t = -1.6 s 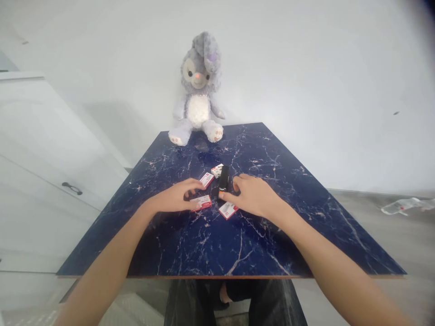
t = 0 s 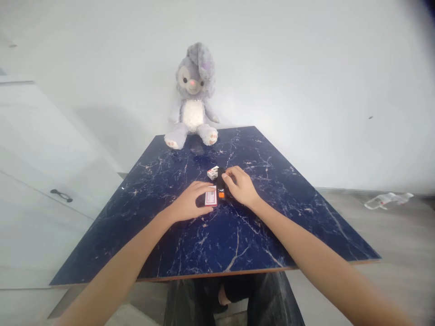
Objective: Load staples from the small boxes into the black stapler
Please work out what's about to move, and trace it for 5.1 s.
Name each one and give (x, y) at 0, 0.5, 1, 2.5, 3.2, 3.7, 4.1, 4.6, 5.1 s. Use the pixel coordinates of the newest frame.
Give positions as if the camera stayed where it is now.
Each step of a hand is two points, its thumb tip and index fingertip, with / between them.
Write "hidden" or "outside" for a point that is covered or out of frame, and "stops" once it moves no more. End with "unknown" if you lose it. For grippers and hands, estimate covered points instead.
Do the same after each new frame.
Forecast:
black stapler with orange tip: (221, 185) (222, 184) (219, 185) (294, 172) (288, 166) stops
red and white staple box: (211, 197) (211, 190) (276, 170) stops
small white staple box: (213, 173) (213, 173) (212, 172) (279, 157) (276, 163) stops
left hand: (209, 208)/(214, 189) (214, 208)/(212, 178) (211, 164)/(216, 168) (243, 171)/(241, 165) (231, 177)/(225, 173) (230, 180)/(227, 177) stops
right hand: (226, 175)/(226, 179) (223, 177)/(225, 178) (223, 177)/(225, 176) (279, 159)/(283, 146) (238, 179)/(233, 180) (239, 182)/(229, 179) stops

